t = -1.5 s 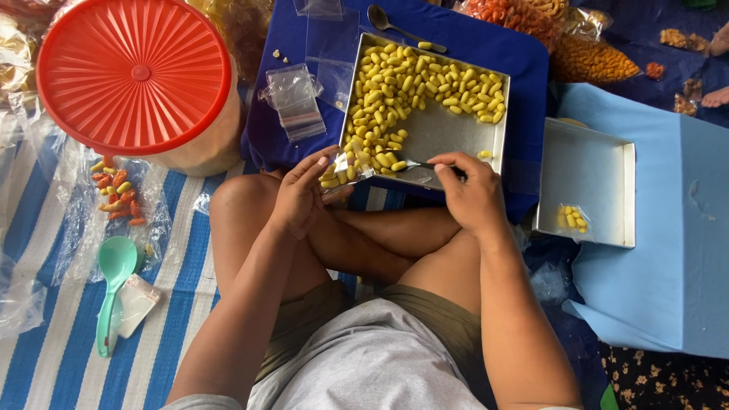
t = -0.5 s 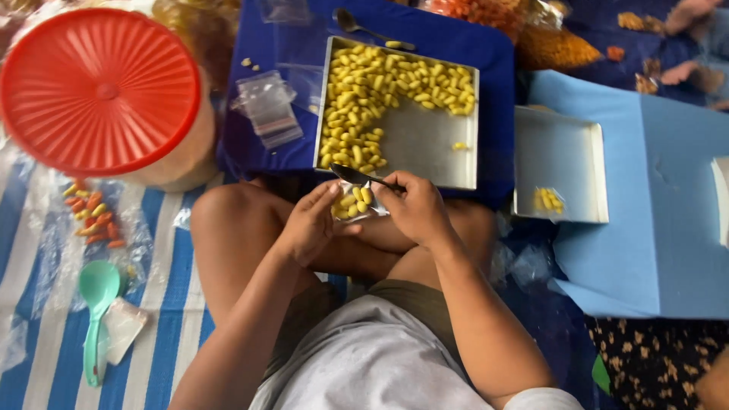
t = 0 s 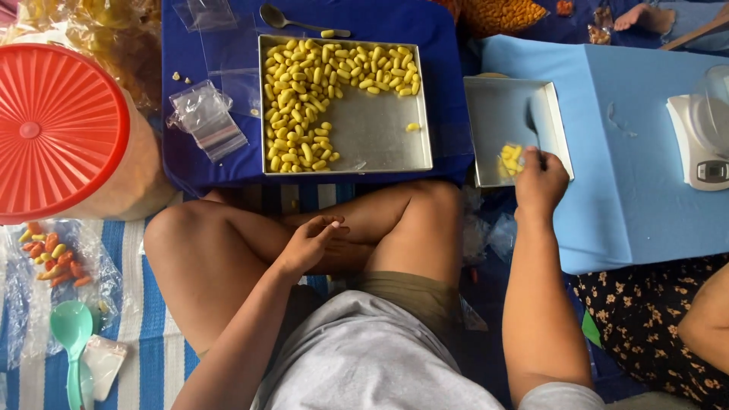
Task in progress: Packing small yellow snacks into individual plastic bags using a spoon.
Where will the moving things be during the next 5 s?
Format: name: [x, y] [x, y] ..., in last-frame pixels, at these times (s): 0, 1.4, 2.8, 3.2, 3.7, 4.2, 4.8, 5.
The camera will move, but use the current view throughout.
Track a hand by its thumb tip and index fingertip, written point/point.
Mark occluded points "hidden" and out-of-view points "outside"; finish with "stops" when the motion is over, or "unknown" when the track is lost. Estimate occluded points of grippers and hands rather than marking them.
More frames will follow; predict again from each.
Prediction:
black spoon: [536, 142] [308, 244] [369, 199] [395, 180] [394, 187] [330, 184] [335, 217] [341, 211]
small clear bag of yellow snacks: [511, 158] [485, 173] stops
small clear plastic bag: hidden hidden hidden hidden [189, 127] [296, 204] [320, 238] [322, 244]
left hand: [350, 222]/[350, 220] [326, 229]/[323, 235] [346, 244]/[338, 229] [219, 149]/[213, 142] [209, 136]/[200, 137] [298, 213]/[294, 221] [340, 251]/[339, 228] [341, 242]/[342, 236]
right hand: [533, 148]/[529, 152] [332, 253]/[321, 250] [391, 219]/[383, 197] [414, 203]/[405, 185] [412, 208]/[401, 196] [304, 229]/[313, 204] [330, 239]/[350, 247] [332, 238]/[340, 243]

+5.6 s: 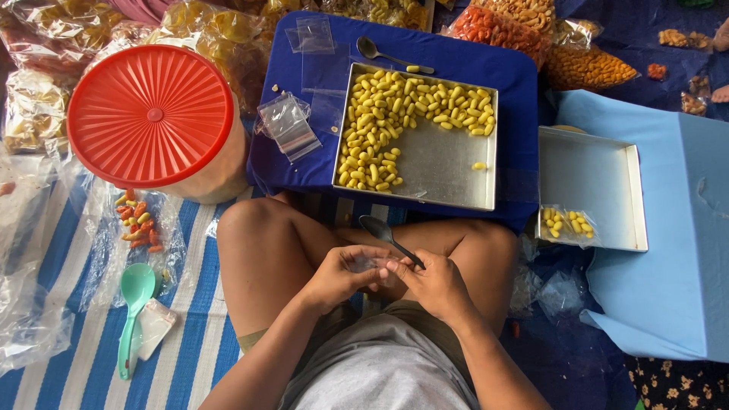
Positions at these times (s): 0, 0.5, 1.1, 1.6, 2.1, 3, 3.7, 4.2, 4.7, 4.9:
black spoon: [392, 241] [387, 242] [409, 227] [429, 221] [421, 226] [420, 230] [421, 217] [418, 202] [458, 131] [449, 120]
small clear plastic bag: [370, 265] [366, 265] [384, 269] [399, 273] [400, 271] [388, 270] [384, 263] [378, 256] [355, 200] [357, 200]
left hand: [390, 276]/[390, 255] [386, 273]/[384, 264] [400, 284]/[391, 281] [396, 308]/[394, 284] [395, 286]/[403, 279] [394, 275]/[390, 259] [379, 257]/[381, 237] [386, 255]/[388, 243] [345, 198]/[346, 192] [346, 199]/[346, 192]
right hand: [391, 264]/[399, 270] [384, 258]/[385, 269] [393, 272]/[413, 268] [406, 270]/[433, 259] [407, 273]/[432, 265] [398, 271]/[426, 269] [387, 261]/[419, 257] [386, 250]/[418, 242] [466, 143]/[463, 137] [460, 130]/[454, 121]

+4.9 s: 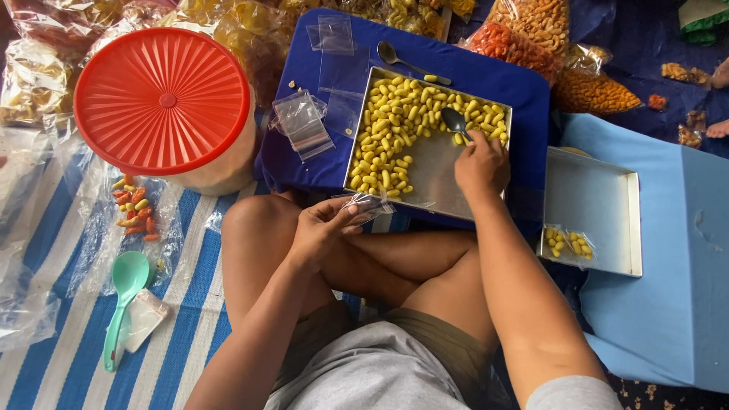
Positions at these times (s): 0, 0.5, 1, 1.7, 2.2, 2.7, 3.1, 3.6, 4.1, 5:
black spoon: [464, 133] [427, 160] [449, 173] [457, 181] [442, 183] [439, 152] [487, 143] [453, 197] [456, 197] [463, 194]
small clear plastic bag: [370, 207] [369, 203] [367, 201] [397, 182] [408, 190] [415, 157] [417, 134] [377, 169] [378, 174] [376, 179]
left hand: [361, 206]/[359, 197] [362, 201]/[360, 195] [366, 197]/[361, 191] [404, 177]/[396, 172] [400, 177]/[405, 182] [408, 145]/[414, 148] [397, 126]/[410, 123] [352, 166]/[370, 160] [354, 171]/[370, 163] [352, 176]/[369, 171]
right hand: [473, 145]/[468, 135] [439, 165]/[431, 161] [466, 177]/[453, 172] [480, 178]/[463, 173] [461, 179]/[448, 180] [456, 159]/[446, 151] [499, 155]/[494, 145] [468, 199]/[455, 196] [473, 199]/[460, 197] [479, 199]/[468, 194]

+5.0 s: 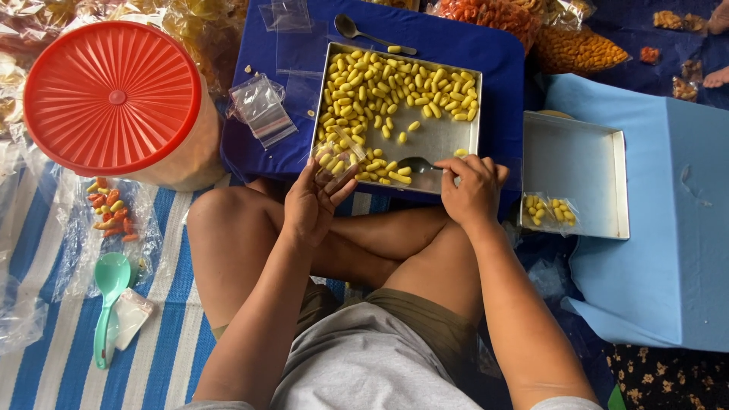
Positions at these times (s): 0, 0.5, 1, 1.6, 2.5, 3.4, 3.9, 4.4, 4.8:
black spoon: [433, 167] [430, 168] [417, 172] [428, 147] [390, 152] [413, 171] [408, 170] [388, 157] [375, 161]
small clear plastic bag: [338, 158] [338, 159] [336, 159] [369, 173] [360, 172] [320, 172] [322, 174] [334, 178] [335, 183]
left hand: [312, 158]/[332, 151] [311, 159]/[330, 151] [309, 160]/[326, 154] [345, 166]/[361, 156] [331, 167]/[362, 165] [279, 172]/[312, 158] [285, 172]/[316, 160] [295, 177]/[328, 162] [300, 178]/[335, 164]
right hand: [450, 171]/[439, 167] [446, 169]/[436, 167] [430, 171]/[418, 171] [446, 146]/[434, 144] [420, 153]/[398, 151] [428, 174]/[419, 170] [423, 168]/[413, 168] [404, 154]/[392, 155] [391, 159]/[382, 159]

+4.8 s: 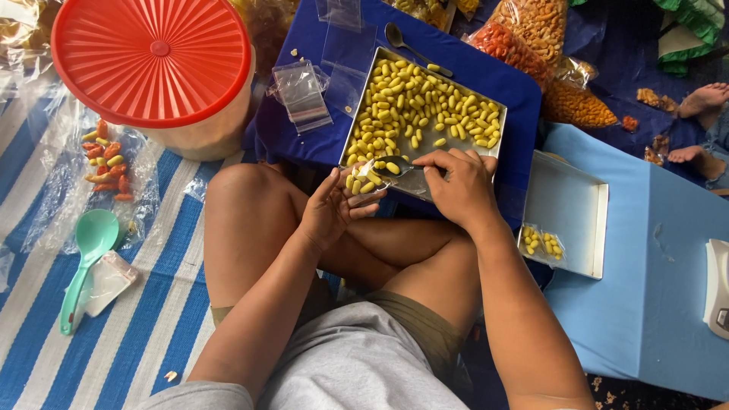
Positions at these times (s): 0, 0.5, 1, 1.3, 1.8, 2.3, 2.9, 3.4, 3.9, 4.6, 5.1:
black spoon: [411, 166] [419, 150] [514, 192] [614, 229] [592, 269] [577, 286] [475, 269] [471, 264] [469, 261] stops
small clear plastic bag: [364, 180] [373, 178] [488, 215] [575, 227] [574, 251] stops
left hand: [334, 169]/[366, 162] [345, 172]/[374, 173] [319, 283]/[330, 237] [293, 323]/[297, 327] [329, 329]/[314, 320] [340, 329]/[312, 324] [331, 336]/[311, 331] [344, 204]/[342, 195] [306, 135]/[304, 119] [303, 119]/[300, 121] [301, 107]/[296, 106]
right hand: [428, 168]/[419, 166] [403, 167]/[422, 148] [508, 205]/[504, 210] [596, 232]/[592, 233] [574, 273]/[571, 275] [571, 289]/[567, 294] [477, 266]/[486, 260] [473, 270]/[482, 259] stops

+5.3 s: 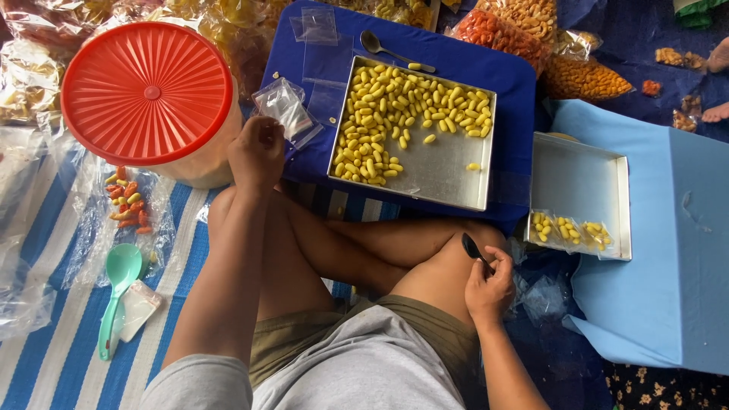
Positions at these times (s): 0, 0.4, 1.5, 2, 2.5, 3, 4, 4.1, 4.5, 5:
black spoon: [478, 255] [479, 257] [477, 236] [487, 244] [496, 238] [488, 236] [467, 239] [464, 239] [446, 233] [431, 189]
small clear plastic bag: [282, 116] [276, 126] [388, 217] [407, 233] [411, 247] [402, 250] [398, 262] [401, 263] [401, 263] [374, 244]
left hand: [282, 127]/[277, 123] [272, 135]/[272, 126] [407, 239]/[412, 234] [419, 270]/[418, 246] [392, 237]/[394, 229] [398, 243]/[400, 223] [408, 253]/[416, 243] [402, 253]/[413, 246] [411, 266]/[418, 254] [367, 228]/[372, 226]
right hand: [481, 263]/[487, 253] [482, 263]/[486, 253] [422, 226]/[447, 245] [426, 233]/[458, 248] [426, 241]/[468, 257] [421, 246]/[465, 261] [411, 256]/[457, 258] [409, 258]/[453, 256] [405, 260]/[449, 256] [433, 201]/[442, 195]

